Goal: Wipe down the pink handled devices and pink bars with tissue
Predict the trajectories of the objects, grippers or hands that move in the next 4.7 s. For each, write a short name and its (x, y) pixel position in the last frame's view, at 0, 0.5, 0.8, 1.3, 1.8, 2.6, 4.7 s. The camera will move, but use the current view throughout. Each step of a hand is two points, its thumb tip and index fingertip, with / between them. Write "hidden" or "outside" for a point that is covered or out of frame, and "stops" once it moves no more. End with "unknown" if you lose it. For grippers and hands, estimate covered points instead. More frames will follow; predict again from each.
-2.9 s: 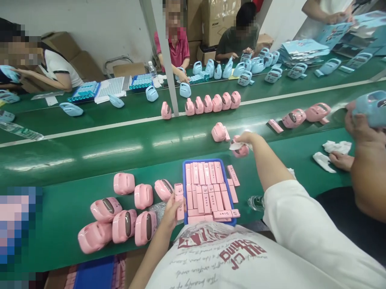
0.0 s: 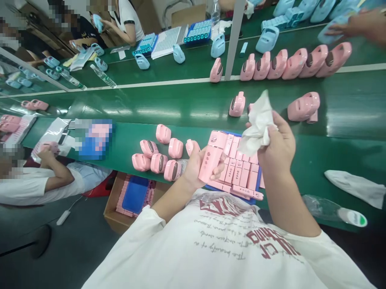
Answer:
white tissue: (257, 124) (222, 139) (246, 133) (257, 164) (243, 168) (265, 157) hidden
pink handled device: (192, 148) (192, 148) (192, 148) (192, 148) (192, 148) (194, 151) (227, 158)
pink bar: (212, 157) (224, 163) (230, 160) (230, 161) (248, 153) hidden (280, 160)
left hand: (201, 137)/(222, 157) (226, 149)/(229, 157) (225, 143)/(237, 163) (228, 139)/(240, 157) (213, 157)/(211, 154) (192, 152)/(190, 146) (205, 140)/(213, 143)
right hand: (267, 126)/(269, 111) (237, 163)/(227, 152) (247, 158)/(241, 145) (271, 157)/(261, 156) (244, 163)/(247, 165) (263, 156)/(272, 143) unknown

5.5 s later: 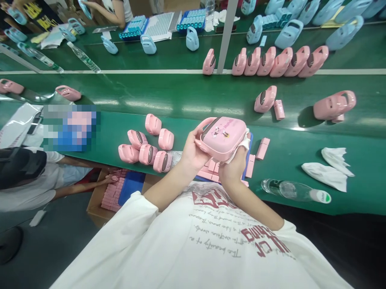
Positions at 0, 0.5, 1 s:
white tissue: (242, 145) (236, 129) hidden
pink handled device: (221, 137) (216, 146) (191, 127)
left hand: (204, 127)/(214, 120) (207, 137)/(213, 132) (192, 128)/(189, 125)
right hand: (245, 142)/(237, 130) (244, 133)/(235, 137) (255, 148)/(261, 146)

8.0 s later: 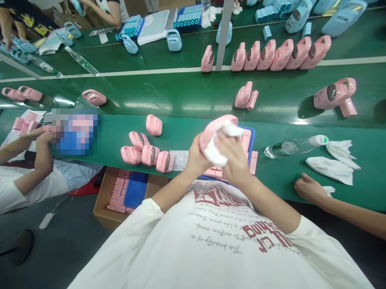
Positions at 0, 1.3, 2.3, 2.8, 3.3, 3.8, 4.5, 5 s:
white tissue: (221, 144) (267, 133) (253, 141) (246, 140) (233, 147) (250, 140) (254, 167) (256, 157)
pink handled device: (216, 134) (231, 158) (222, 143) (223, 146) (217, 147) (231, 149) (226, 109) (219, 90)
pink bar: (253, 162) (253, 162) (253, 162) (253, 162) (253, 162) (253, 162) (253, 162) (258, 148)
left hand: (221, 150)/(209, 135) (207, 160)/(225, 153) (228, 164)/(213, 131) (211, 138)/(216, 130) (207, 135)/(221, 139) (222, 158)/(220, 137) (227, 122)/(221, 114) (225, 100)/(217, 93)
right hand: (224, 155)/(220, 136) (269, 148)/(250, 119) (241, 148)/(232, 132) (242, 134)/(229, 133) (230, 159)/(228, 145) (246, 138)/(237, 139) (252, 165)/(257, 169) (254, 156)/(257, 161)

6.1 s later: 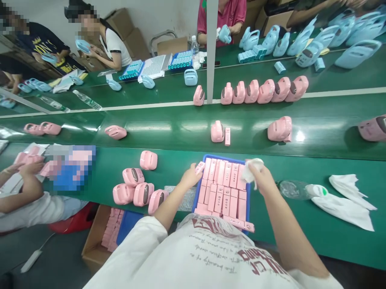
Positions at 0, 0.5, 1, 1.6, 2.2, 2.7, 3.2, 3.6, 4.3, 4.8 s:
white tissue: (252, 170) (284, 206) (277, 207) (248, 209) (277, 212) (270, 208) (273, 217) (274, 221) (267, 216) (265, 219)
pink bar: (200, 167) (192, 169) (183, 172) (205, 212) (272, 220) (257, 207) stops
pink bar: hidden hidden hidden hidden hidden hidden hidden hidden (187, 177) (205, 196)
left hand: (199, 173)/(196, 166) (188, 176)/(189, 176) (190, 169)/(186, 172) (202, 190)/(215, 199) (233, 219)/(234, 210) (245, 232)/(247, 221) unknown
right hand: (246, 163)/(244, 162) (276, 198)/(276, 193) (272, 199)/(267, 193) (251, 203)/(247, 198) (261, 208)/(268, 212) (264, 202)/(265, 203) (270, 208)/(269, 207) (267, 213)/(268, 213) (266, 205)/(264, 204) (263, 211)/(263, 207)

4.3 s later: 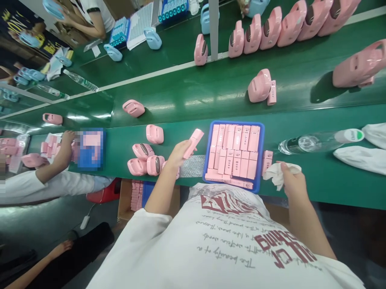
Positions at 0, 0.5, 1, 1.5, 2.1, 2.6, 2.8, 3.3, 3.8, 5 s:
white tissue: (279, 173) (277, 176) (293, 179) (277, 182) (326, 212) (285, 168) (252, 175) (283, 185) (288, 202) (274, 197)
pink bar: (193, 144) (213, 154) (225, 176) (229, 186) (220, 173) (231, 175) (232, 178) (234, 179) (244, 182) (245, 185)
left hand: (195, 141)/(197, 146) (212, 149)/(224, 145) (223, 174)/(242, 168) (228, 180)/(240, 185) (218, 158)/(242, 160) (213, 149)/(247, 166) (216, 163)/(238, 169) (228, 158)/(248, 178) (232, 174)/(244, 163) (244, 175)/(250, 174)
right hand: (278, 164)/(276, 164) (275, 168)/(275, 166) (278, 167)/(273, 165) (252, 167)/(247, 168) (308, 195)/(315, 202) (278, 167)/(276, 156) (231, 171)/(246, 178) (283, 173)/(275, 181) (276, 189)/(267, 184) (253, 188)/(263, 194)

